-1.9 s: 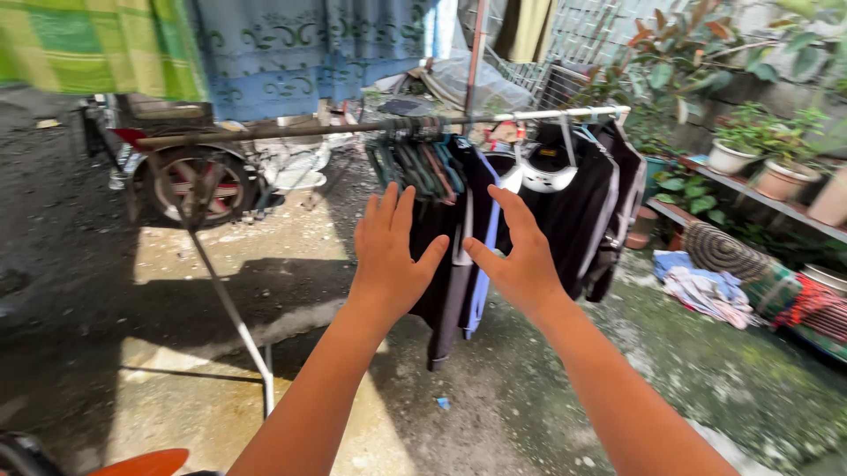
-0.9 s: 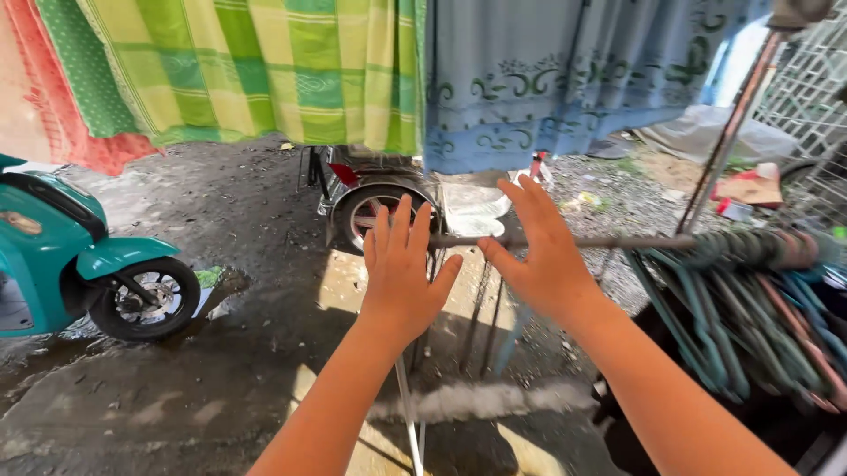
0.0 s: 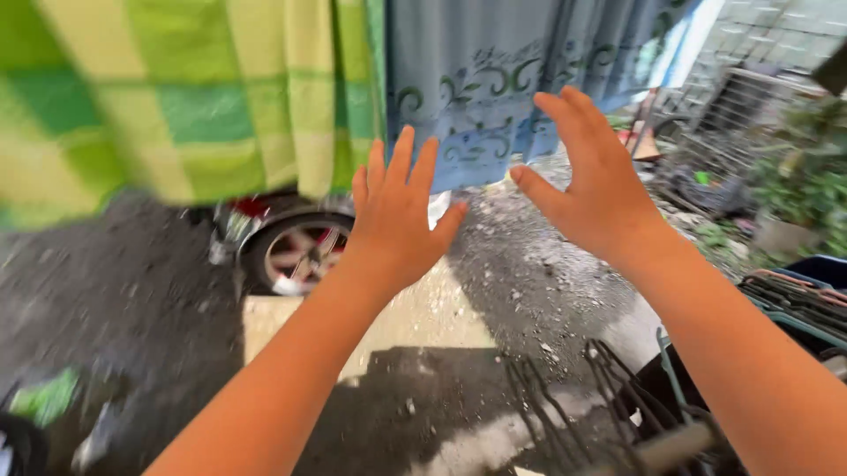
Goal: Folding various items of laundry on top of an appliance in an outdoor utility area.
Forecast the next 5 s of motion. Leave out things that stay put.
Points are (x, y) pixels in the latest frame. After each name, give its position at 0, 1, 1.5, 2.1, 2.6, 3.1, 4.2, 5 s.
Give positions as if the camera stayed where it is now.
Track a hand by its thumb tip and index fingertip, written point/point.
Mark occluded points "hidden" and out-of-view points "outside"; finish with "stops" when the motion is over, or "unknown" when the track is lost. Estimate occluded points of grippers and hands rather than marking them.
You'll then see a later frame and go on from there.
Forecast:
olive green sleeveless garment: (834, 69) (834, 69) (834, 69) (834, 69) (834, 69) (834, 69) outside outside
left hand: (461, 208)/(428, 142) (558, 131)/(558, 84) (613, 102)/(619, 57) (730, 33)/outside outside outside outside outside
right hand: (517, 174)/(542, 98) (581, 130)/(612, 78) (624, 101)/(657, 60) (740, 37)/outside outside outside outside outside

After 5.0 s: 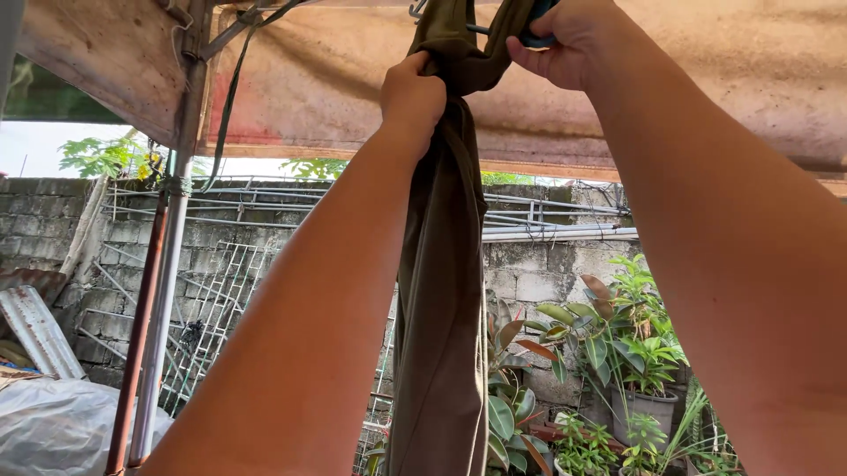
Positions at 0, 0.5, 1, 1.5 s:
olive green sleeveless garment: (443, 258) (409, 217) (358, 261) (198, 225)
blue clothespin: (540, 24) (624, 5) (530, 4) hidden
left hand: (430, 84)/(435, 56) (463, 86)/(468, 53) (453, 133)/(461, 105) (436, 150)/(444, 130)
right hand: (531, 15)/(523, 13) outside outside outside

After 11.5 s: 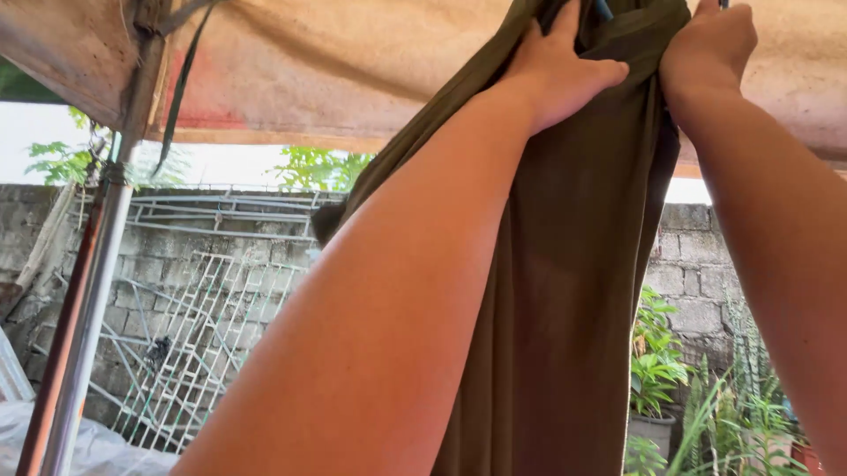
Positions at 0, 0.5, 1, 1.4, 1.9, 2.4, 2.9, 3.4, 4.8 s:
olive green sleeveless garment: (569, 251) (608, 275) (599, 268) (568, 255) (598, 213) (632, 248) (507, 321) outside hidden
blue plastic hanger: (602, 11) hidden hidden hidden hidden (687, 11) (496, 123) (661, 296) hidden
left hand: (621, 69)/outside (562, 82)/(583, 35) (540, 50)/(547, 44) (580, 30)/(570, 15) (640, 14)/(617, 15) outside (459, 156)/(448, 170) (537, 319)/(507, 276) unknown

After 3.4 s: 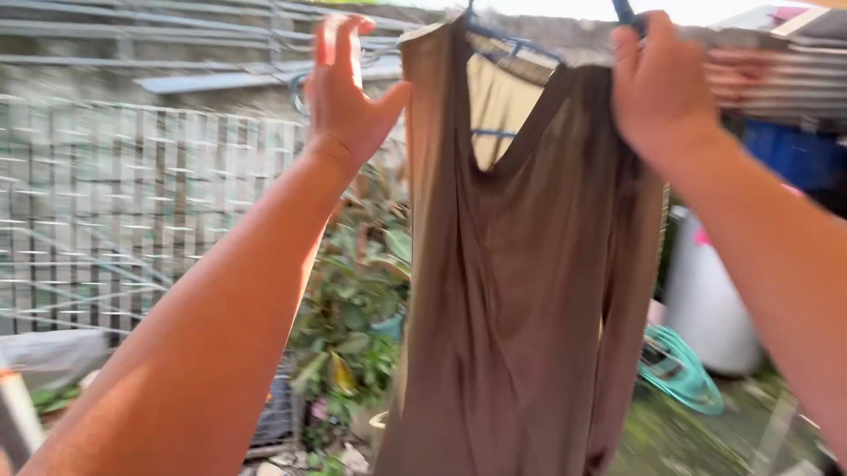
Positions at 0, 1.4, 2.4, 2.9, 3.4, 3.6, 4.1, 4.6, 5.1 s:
olive green sleeveless garment: (523, 271) outside outside hidden hidden hidden hidden hidden hidden
blue plastic hanger: (510, 59) outside hidden hidden hidden hidden hidden hidden hidden
blue clothespin: (626, 16) outside hidden hidden hidden hidden hidden hidden hidden
left hand: (394, 84)/(362, 35) outside outside unknown
right hand: (620, 36)/(642, 26) outside unknown

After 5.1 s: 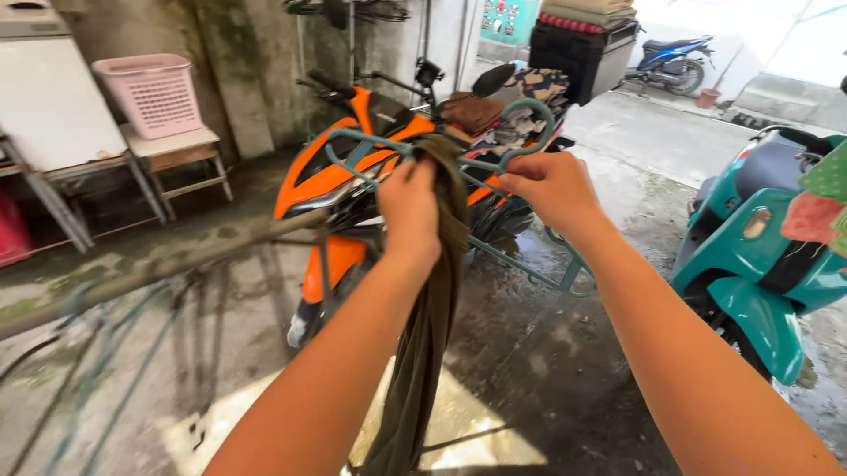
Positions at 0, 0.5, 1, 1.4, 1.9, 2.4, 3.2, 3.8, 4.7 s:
olive green sleeveless garment: (426, 324) (460, 166) (372, 148) (274, 175) (176, 238) (11, 299) outside outside (39, 69)
blue plastic hanger: (483, 198) (469, 113) (375, 89) (254, 128) (98, 183) outside hidden hidden hidden
left hand: (429, 156)/(438, 171) (410, 74)/(416, 79) (315, 71)/(320, 72) (193, 123)/(200, 128) (22, 203)/(28, 214) outside outside outside outside
right hand: (505, 182)/(509, 176) (489, 103)/(491, 100) (386, 75)/(382, 73) (259, 111)/(249, 107) (83, 161)/(57, 161) outside outside outside (33, 5)/(24, 5)

